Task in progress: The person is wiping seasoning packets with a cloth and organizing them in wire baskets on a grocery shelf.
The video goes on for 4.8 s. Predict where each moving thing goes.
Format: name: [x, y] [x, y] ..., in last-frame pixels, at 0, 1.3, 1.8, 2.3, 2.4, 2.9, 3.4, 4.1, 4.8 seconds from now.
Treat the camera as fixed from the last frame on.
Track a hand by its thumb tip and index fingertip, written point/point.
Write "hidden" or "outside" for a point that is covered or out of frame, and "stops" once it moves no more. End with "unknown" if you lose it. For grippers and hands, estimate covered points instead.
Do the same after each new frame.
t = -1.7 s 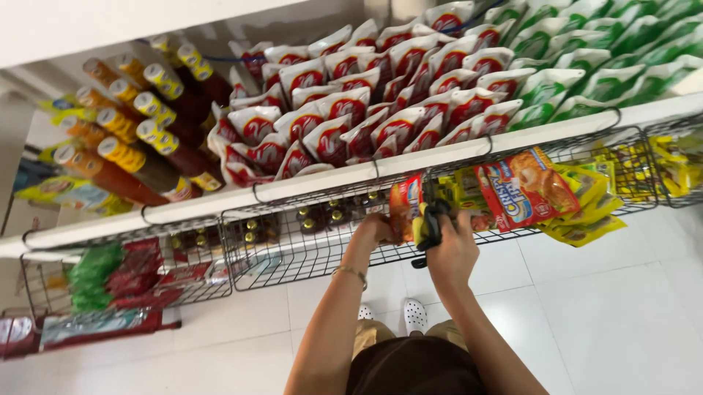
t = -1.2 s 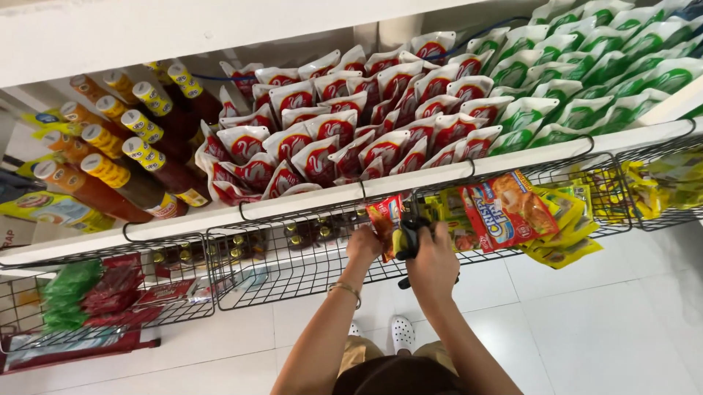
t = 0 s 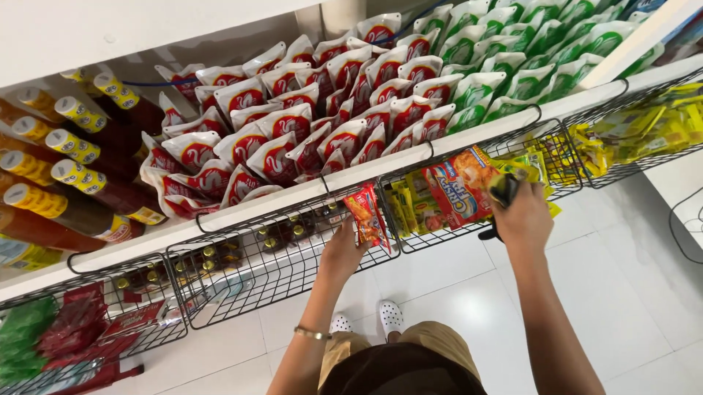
yellow cloth with black trim: [505, 189] [430, 240] [425, 207] [422, 272] [392, 256] [309, 317] [414, 268] [467, 262] [466, 266]
red Crispy Fry packet: [464, 187] [400, 253] [381, 265] [376, 271] [354, 275] [311, 237] [288, 275] [313, 229] [347, 219]
red Crispy Fry packet: [366, 217] [316, 252] stops
left hand: [370, 242]/[350, 216] [394, 252]/[401, 240] [353, 260]/[383, 253] [345, 259]/[310, 225] [336, 261]/[350, 236] [291, 261]/[278, 240] [274, 280]/[279, 269] [337, 236]/[312, 213] [364, 223]/[366, 219]
right hand: [486, 201]/[517, 188] [403, 248]/[421, 222] [396, 203]/[423, 199] [404, 270]/[393, 267] [380, 282]/[381, 260] [308, 365]/[303, 312] [403, 274]/[403, 268] [462, 270]/[464, 270] [458, 269]/[461, 270]

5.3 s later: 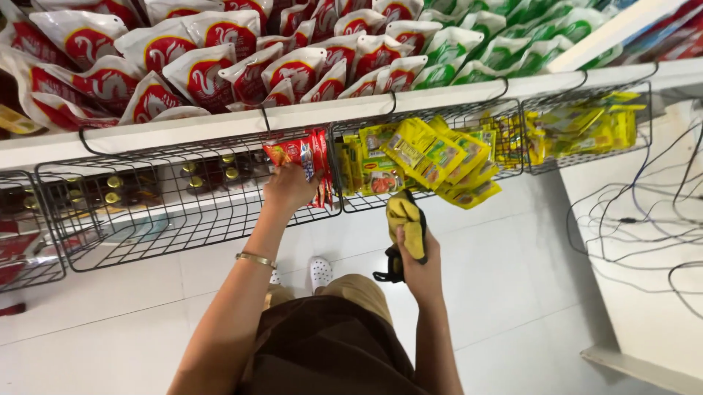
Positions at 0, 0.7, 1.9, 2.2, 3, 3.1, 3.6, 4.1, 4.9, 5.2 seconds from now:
yellow cloth with black trim: [405, 225] [394, 226] [373, 225] [372, 228] [376, 226] [375, 226] [378, 231] [375, 229] [454, 268] [441, 253]
red Crispy Fry packet: [291, 162] [281, 167] [268, 167] [267, 168] [286, 160] [289, 159] [289, 162] [296, 168] [317, 164] [317, 164]
left hand: [322, 174]/[291, 168] [307, 185]/[291, 172] [313, 157]/[287, 170] [314, 167]/[284, 158] [303, 175]/[296, 172] [311, 177]/[294, 163] [304, 181]/[287, 150] [343, 156]/[314, 149] [409, 159]/[432, 136] [411, 163]/[433, 138]
right hand: [395, 226]/[394, 232] [389, 229]/[391, 229] [365, 228]/[369, 224] [366, 230]/[369, 228] [370, 229]/[374, 222] [368, 228]/[372, 222] [371, 236]/[376, 219] [367, 231]/[371, 220] [448, 268]/[451, 260] [434, 259]/[436, 245]

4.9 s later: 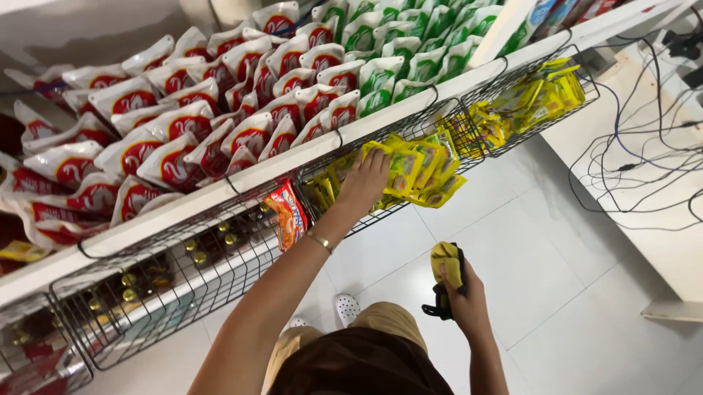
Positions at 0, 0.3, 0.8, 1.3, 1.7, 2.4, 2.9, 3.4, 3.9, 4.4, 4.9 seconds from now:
yellow cloth with black trim: [447, 267] [428, 256] [419, 258] [459, 238] [410, 214] [368, 251] [294, 260] [244, 307] [246, 302] [260, 260] [289, 297]
yellow Magic Sarap packet: [391, 168] [395, 171] [391, 165] [377, 148] [384, 216] [322, 234] [266, 235] [218, 257] [221, 266] [256, 290] [214, 272]
left hand: [375, 181]/[386, 155] [379, 184]/[387, 156] [379, 174]/[381, 149] [356, 172]/[369, 183] [380, 256]/[395, 237] [292, 243]/[290, 210] [267, 250]/[298, 243] [195, 283]/[235, 255] [204, 292]/[237, 260] [248, 293]/[280, 271] [177, 278]/[206, 257]
right hand: [441, 269]/[443, 260] [422, 264]/[421, 251] [412, 266]/[410, 251] [455, 245]/[453, 245] [381, 220]/[421, 184] [373, 242]/[341, 239] [283, 295]/[283, 253] [234, 353]/[227, 302] [238, 348]/[230, 302] [245, 300]/[240, 263] [291, 323]/[289, 289]

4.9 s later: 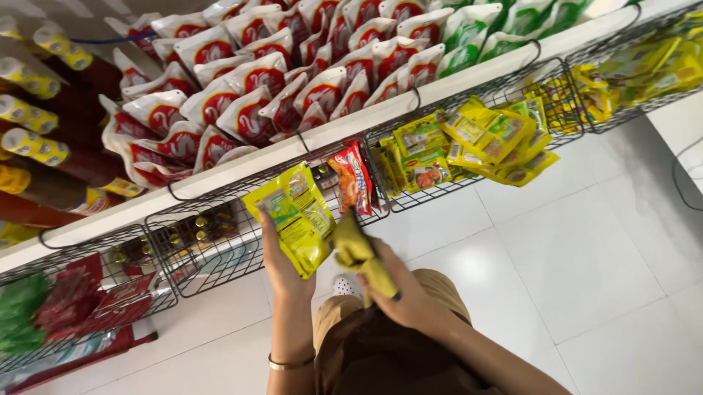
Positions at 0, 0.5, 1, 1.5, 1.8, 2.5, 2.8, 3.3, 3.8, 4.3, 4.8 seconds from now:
yellow cloth with black trim: [362, 255] [462, 212] [467, 205] [509, 205] [556, 229] [500, 180] [411, 187] [361, 224] [328, 256] [347, 233] [558, 167]
yellow Magic Sarap packet: [293, 217] [324, 212] [321, 225] [313, 228] stops
yellow Magic Sarap packet: [485, 132] [485, 132] [485, 132] [485, 132] [500, 125] [500, 150] [376, 215] [289, 239] [260, 252] [295, 207] [316, 221]
left hand: [263, 218]/[287, 202] [305, 217]/[313, 214] [300, 246]/[307, 244] [448, 192]/[456, 170] [480, 161]/[501, 125] [473, 164]/[470, 169] [389, 221]/[389, 206] [293, 188]/[309, 181] [307, 201]/[287, 207] [304, 203]/[317, 205] [334, 233]/[334, 230]
right hand: [362, 280]/[363, 247] [464, 202]/[456, 204] [468, 191]/[464, 198] [521, 188]/[516, 186] [569, 218]/[562, 215] [469, 202]/[486, 180] [391, 204]/[426, 163] [354, 279]/[347, 256] [325, 282]/[325, 258] [354, 250]/[357, 240] [530, 175]/[547, 154]

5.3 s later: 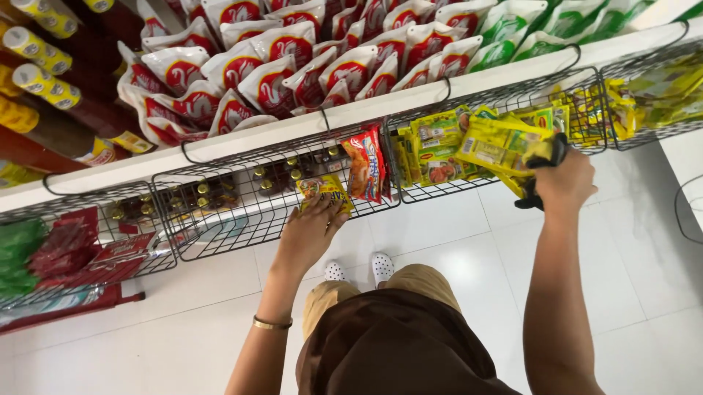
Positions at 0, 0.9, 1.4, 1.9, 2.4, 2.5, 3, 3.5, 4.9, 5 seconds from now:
yellow cloth with black trim: [546, 165] [382, 202] [340, 238] [379, 229] [349, 257] [343, 260] [397, 165] [476, 158] [537, 158] [536, 156]
yellow Magic Sarap packet: [324, 194] [239, 230] [239, 230] [239, 230] [239, 230] [239, 230] [239, 230] [239, 230] hidden hidden
yellow Magic Sarap packet: [502, 146] [352, 202] [320, 180] [346, 212] [335, 197] [341, 197] [376, 269] [350, 176] [313, 187] [313, 187]
yellow Magic Sarap packet: hidden [486, 163] [486, 163] [486, 163] [486, 163] [486, 163] [486, 163] hidden [509, 137] [507, 137]
left hand: [347, 216]/[337, 203] [311, 197]/[366, 191] [287, 185]/[332, 177] [328, 196]/[325, 167] [298, 200]/[325, 150] [301, 199]/[333, 149] [366, 225]/[383, 216] [330, 180]/[342, 165] [349, 225]/[350, 214] [351, 232]/[354, 219]
right hand: [530, 165]/[544, 158] [394, 197]/[386, 186] [327, 268]/[331, 224] [374, 262]/[371, 268] [337, 294]/[343, 228] [334, 302]/[338, 231] [389, 189]/[387, 172] [501, 157]/[489, 138] [515, 157]/[552, 153] [518, 156]/[547, 151]

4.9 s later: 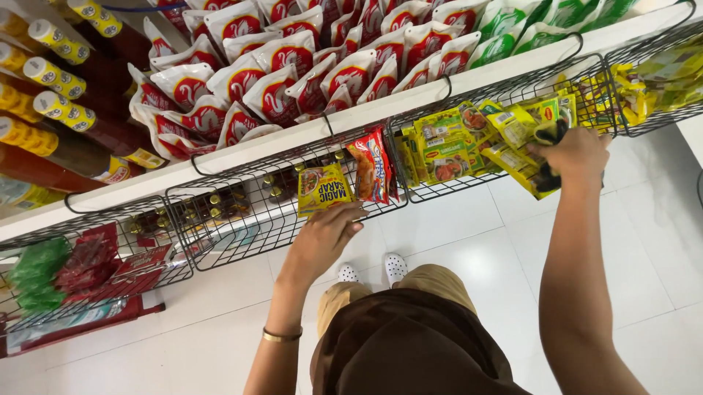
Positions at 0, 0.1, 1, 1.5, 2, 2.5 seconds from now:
yellow cloth with black trim: [549, 148] [548, 145] [476, 161] [382, 200] [406, 173] [425, 205]
yellow Magic Sarap packet: [518, 127] [517, 128] [411, 168] [351, 217] [362, 217] [367, 192]
left hand: [361, 224]/[361, 213] [363, 231]/[365, 217] [346, 218]/[406, 212] [346, 213]/[361, 178] [350, 221]/[354, 189] [363, 202]/[327, 156]
right hand: [526, 148]/[564, 141] [529, 147]/[558, 140] [474, 184]/[475, 176] [373, 225]/[378, 192] [405, 138]/[419, 161] [461, 208]/[416, 181]

